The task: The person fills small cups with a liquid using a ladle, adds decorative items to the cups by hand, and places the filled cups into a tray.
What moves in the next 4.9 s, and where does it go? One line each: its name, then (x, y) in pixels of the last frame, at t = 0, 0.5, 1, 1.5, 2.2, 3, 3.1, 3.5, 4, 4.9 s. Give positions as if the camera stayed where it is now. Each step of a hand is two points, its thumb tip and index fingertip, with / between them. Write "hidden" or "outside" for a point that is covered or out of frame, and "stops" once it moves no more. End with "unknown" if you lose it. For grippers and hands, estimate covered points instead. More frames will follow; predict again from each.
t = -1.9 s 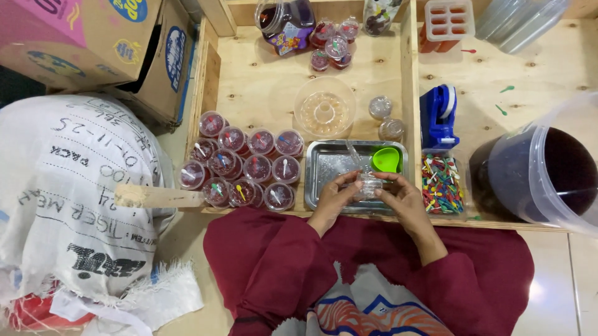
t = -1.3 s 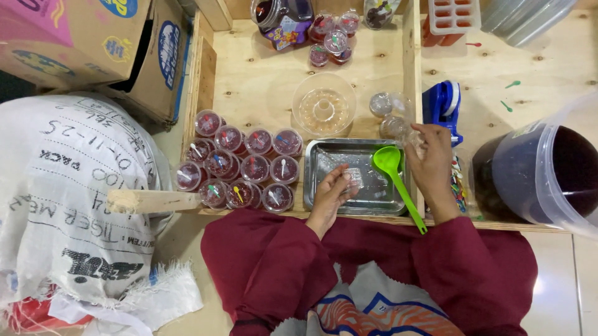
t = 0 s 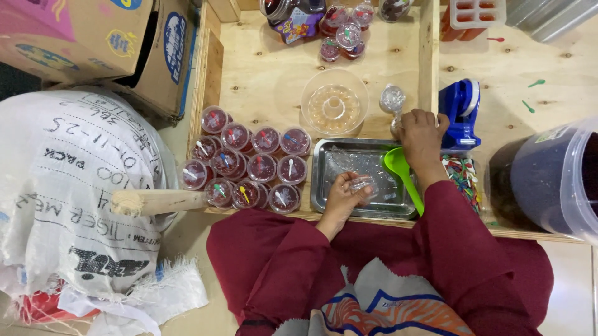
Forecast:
green plastic ladle: (404, 175) (404, 175) (422, 204) (426, 221) outside outside outside outside outside outside
small clear cup with hinged lid: (360, 187) (363, 189) (369, 191) (369, 193) (377, 196) outside outside outside outside outside
left hand: (371, 187)/(357, 175) (377, 195)/(366, 174) (380, 207)/(364, 176) (382, 207)/(366, 180) (388, 208)/(376, 183) outside outside outside outside outside
right hand: (399, 131)/(406, 120) (414, 170)/(423, 157) (428, 229)/(437, 213) (430, 206)/(429, 195) outside outside outside outside (582, 195)/(580, 188) (589, 184)/(585, 181)

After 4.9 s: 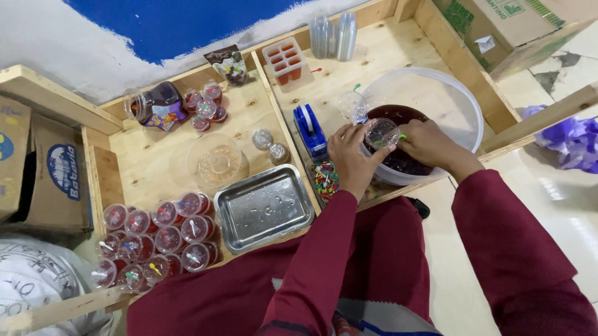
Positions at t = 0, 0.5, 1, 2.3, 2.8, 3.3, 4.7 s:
green plastic ladle: (400, 136) (422, 140) (435, 132) (470, 134) (430, 150) (440, 127) (449, 145)
left hand: (393, 147)/(372, 122) (392, 148)/(372, 123) (394, 146)/(375, 123) (403, 149)/(383, 128) stops
right hand: (392, 143)/(393, 142) (414, 142)/(417, 143) (450, 145)/(444, 141) (524, 139)/(505, 136) (454, 178)/(448, 179) (455, 140)/(453, 139) (493, 164)/(476, 162)

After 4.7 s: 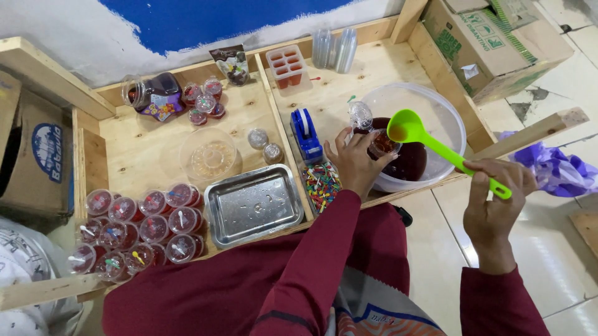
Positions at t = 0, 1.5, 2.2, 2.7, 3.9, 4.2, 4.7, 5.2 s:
green plastic ladle: (443, 150) (429, 150) (449, 147) (416, 158) (441, 147) (463, 141) (434, 149) (415, 157)
right hand: (481, 170)/(466, 168) (454, 145)/(440, 157) (493, 165)/(475, 164) (435, 201)/(429, 195) (473, 142)/(462, 143) (509, 148)/(488, 146) (472, 165)/(457, 168) (433, 194)/(428, 194)

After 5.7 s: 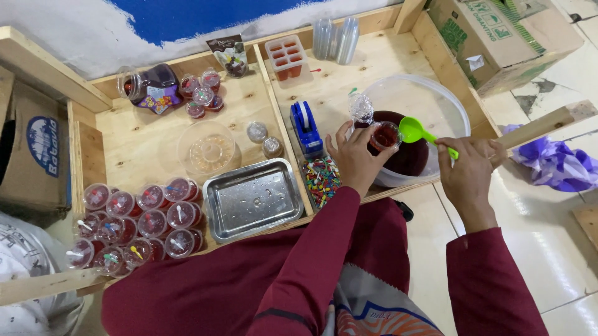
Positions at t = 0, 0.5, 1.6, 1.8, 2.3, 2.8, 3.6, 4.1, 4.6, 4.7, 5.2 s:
green plastic ladle: (427, 137) (430, 145) (428, 145) (427, 146) (424, 144) (425, 149) (433, 150) (423, 150) (424, 154) (435, 155) (467, 145)
right hand: (440, 144)/(436, 145) (452, 140)/(443, 147) (451, 181)/(447, 182) (447, 185)/(442, 183) (436, 150)/(437, 147) (439, 150)/(440, 149) (468, 175)/(453, 179) (443, 197)/(437, 190) (455, 187)/(446, 182) (480, 180)/(464, 173) (502, 178)/(488, 172)

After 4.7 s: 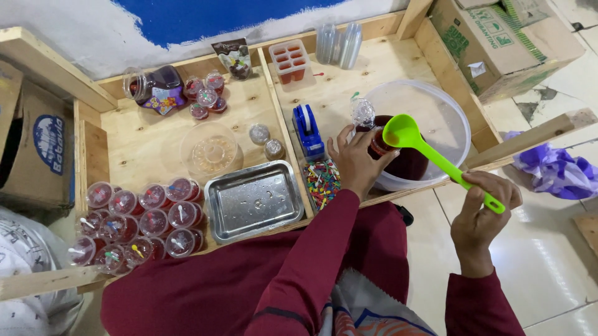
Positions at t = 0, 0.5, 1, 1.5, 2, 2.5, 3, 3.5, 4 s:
green plastic ladle: (436, 159) (468, 150) (438, 154) (438, 168) (284, 202) (255, 201) stops
small clear cup with hinged lid: (383, 143) (386, 142) (386, 142) (331, 148) (243, 197) (240, 207) (246, 204) (250, 201) (256, 206)
left hand: (399, 152)/(380, 132) (398, 153)/(379, 135) (399, 152)/(382, 134) (344, 159)/(322, 141) (257, 206)/(232, 192) (253, 217)/(232, 201) (257, 212)/(238, 196) (258, 211)/(241, 197) (228, 210)/(229, 197)
right hand: (481, 184)/(465, 177) (503, 183)/(489, 177) (443, 184)/(440, 186) (490, 196)/(479, 189) (315, 209)/(313, 205) (299, 211)/(300, 201) (255, 200)/(253, 194) (260, 194)/(258, 190) (267, 197)/(265, 194)

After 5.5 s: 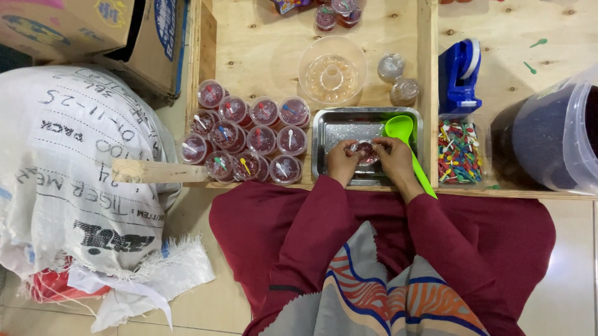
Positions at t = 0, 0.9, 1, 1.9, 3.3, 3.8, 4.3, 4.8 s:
left hand: (365, 155)/(357, 145) (364, 155)/(356, 147) (364, 154)/(356, 147) (365, 155)/(357, 146) (363, 151)/(357, 143) (362, 150)/(356, 145) (356, 146)/(354, 143) (360, 152)/(357, 150)

